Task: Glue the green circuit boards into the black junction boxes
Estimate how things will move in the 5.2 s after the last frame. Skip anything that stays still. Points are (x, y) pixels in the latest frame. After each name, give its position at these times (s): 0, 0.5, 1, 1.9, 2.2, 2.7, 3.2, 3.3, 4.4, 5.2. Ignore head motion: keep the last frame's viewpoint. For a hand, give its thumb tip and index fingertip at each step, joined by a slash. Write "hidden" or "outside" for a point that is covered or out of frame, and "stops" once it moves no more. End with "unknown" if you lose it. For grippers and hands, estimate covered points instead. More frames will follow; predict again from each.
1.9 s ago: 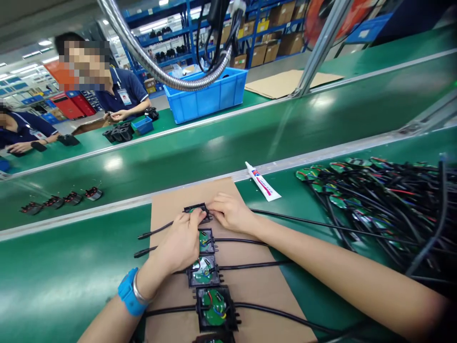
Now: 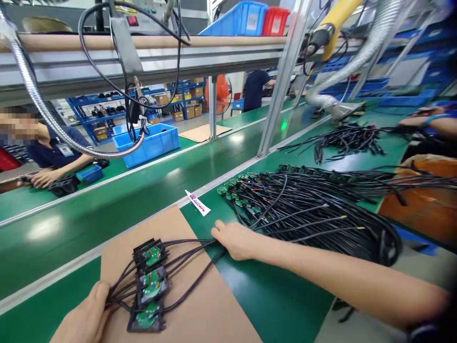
bunch of assembled junction boxes with cables: (150, 285) (122, 204) (26, 255) stops
black junction box: hidden hidden hidden hidden hidden hidden hidden outside (117, 251) (130, 246)
black junction box: hidden hidden hidden hidden hidden hidden outside outside (142, 269) (142, 275)
black junction box: hidden hidden hidden hidden hidden hidden (146, 297) (167, 281) (186, 266) (175, 265)
black junction box: hidden hidden hidden hidden hidden hidden outside (147, 330) (160, 295) (164, 302)
black junction box: hidden hidden hidden hidden hidden hidden outside outside outside (182, 331)
left hand: (108, 308)/(112, 304) (101, 216)/(97, 211) unknown
right hand: (232, 243)/(220, 237) (180, 148)/(185, 151) (94, 245)/(92, 235) unknown

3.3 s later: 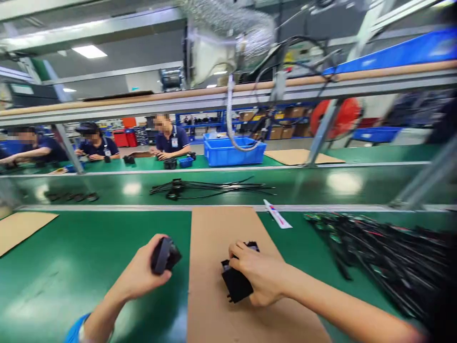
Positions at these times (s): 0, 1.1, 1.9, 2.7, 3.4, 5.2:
black junction box: (161, 255) (207, 214) (219, 215) (226, 214) (231, 214) hidden
black junction box: (172, 255) (230, 231) (226, 236) (226, 230) (234, 233) (234, 233)
black junction box: (251, 249) (268, 251) (255, 246) (248, 247) (242, 247) hidden
black junction box: (230, 267) (239, 257) (241, 263) (251, 271) (244, 269) hidden
black junction box: (238, 285) (245, 295) (255, 289) (272, 300) (260, 295) hidden
left hand: (166, 275)/(169, 244) (210, 211)/(206, 207) (216, 229)/(222, 224) (217, 224)/(218, 224) (228, 216)/(225, 220) (266, 219)/(262, 213)
right hand: (253, 297)/(237, 277) (239, 278)/(241, 267) (255, 249)/(256, 255) (269, 284)/(249, 261) (261, 283)/(244, 255) outside

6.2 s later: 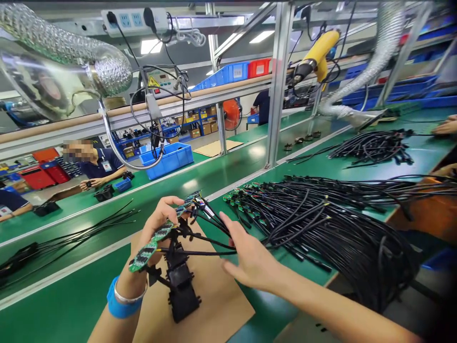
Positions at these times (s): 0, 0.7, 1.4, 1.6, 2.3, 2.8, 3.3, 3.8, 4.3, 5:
round green circuit board with cables: (191, 199) (154, 214) (156, 238) (174, 238) (165, 225) (166, 230) stops
round green circuit board with cables: (179, 212) (141, 221) (161, 263) (184, 257) (184, 265) (184, 265) (184, 264) (170, 243) (167, 240) (167, 240)
round green circuit board with cables: (164, 231) (119, 236) (156, 293) (187, 277) (183, 276) (183, 276) (183, 276) (183, 276) (188, 281) (175, 256)
round green circuit board with cables: (150, 248) (91, 252) (144, 320) (184, 294) (172, 271) stops
round green circuit board with cables: (139, 261) (78, 261) outside (196, 328) hidden hidden hidden hidden hidden hidden
right hand: (227, 258)/(223, 212) (163, 187)/(176, 191) (236, 172)/(248, 181) (225, 227)/(216, 217) (178, 224)/(177, 224) (179, 226)/(179, 230) (182, 263)/(183, 259) (184, 233)/(185, 239) (190, 286)/(189, 279) (188, 254)/(186, 254)

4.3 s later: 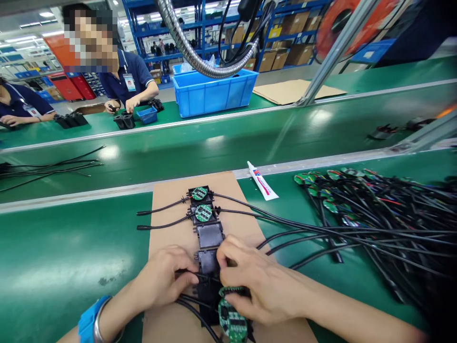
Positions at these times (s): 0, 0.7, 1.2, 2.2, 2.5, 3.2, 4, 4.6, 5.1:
white glue tube: (262, 182) (262, 182) (262, 182) (262, 182) (262, 182) (260, 180) (215, 200) (202, 165) (191, 172)
round green circuit board with cables: (233, 291) (212, 239) stops
round green circuit board with cables: (233, 320) (233, 320) (224, 324) (218, 264) stops
round green circuit board with cables: hidden hidden outside outside (224, 321) (221, 310) stops
left hand: (197, 276)/(200, 279) (188, 260)/(191, 254) (202, 323)/(210, 313) (189, 335)/(196, 331) (167, 312)/(171, 316) (188, 273)/(185, 283) (213, 223)/(213, 236) (200, 223)/(205, 209) (202, 228)/(206, 210)
right hand: (234, 298)/(236, 291) (238, 250)/(230, 245) (237, 333)/(245, 336) (273, 326)/(273, 338) (273, 315)/(274, 331) (256, 179)/(256, 180) (219, 215)/(221, 219) (187, 142)/(190, 156) (173, 153)/(184, 168)

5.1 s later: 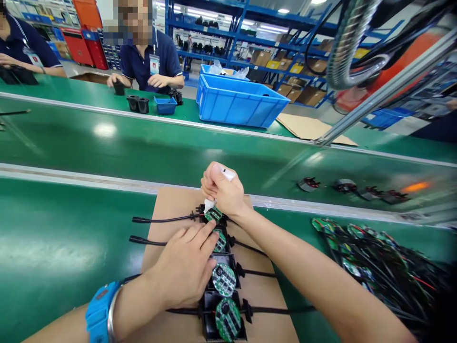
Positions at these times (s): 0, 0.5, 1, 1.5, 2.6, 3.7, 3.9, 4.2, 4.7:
white glue tube: (218, 189) (229, 193) (238, 193) (236, 189) (240, 223) (264, 249) (253, 262) (266, 273) (276, 275)
left hand: (214, 261)/(219, 237) (213, 260)/(219, 236) (213, 261)/(218, 236) (213, 260)/(218, 235) (209, 297)/(217, 264) outside/(232, 318) outside/(231, 315) stops
right hand: (213, 163)/(215, 182) (226, 169)/(226, 190) (235, 167)/(234, 187) (233, 165)/(232, 185) (237, 198)/(239, 222) (272, 218)/(269, 247) (252, 234)/(252, 262) (260, 244)/(261, 273) (275, 246)/(275, 275)

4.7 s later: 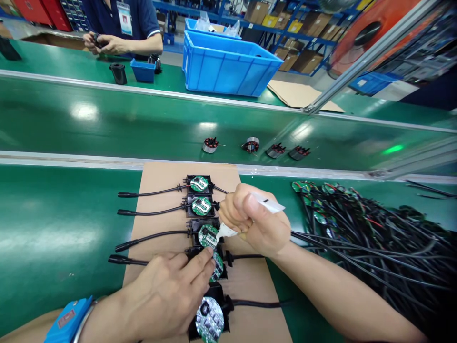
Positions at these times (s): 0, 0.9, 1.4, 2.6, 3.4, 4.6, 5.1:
white glue tube: (248, 219) (257, 280) (266, 302) outside outside hidden outside
left hand: (195, 287)/(214, 262) (189, 336)/(211, 300) (188, 330)/(210, 299) outside outside outside outside/(266, 281)
right hand: (249, 195)/(249, 221) (269, 260)/(258, 279) (274, 289)/(267, 307) outside outside unknown

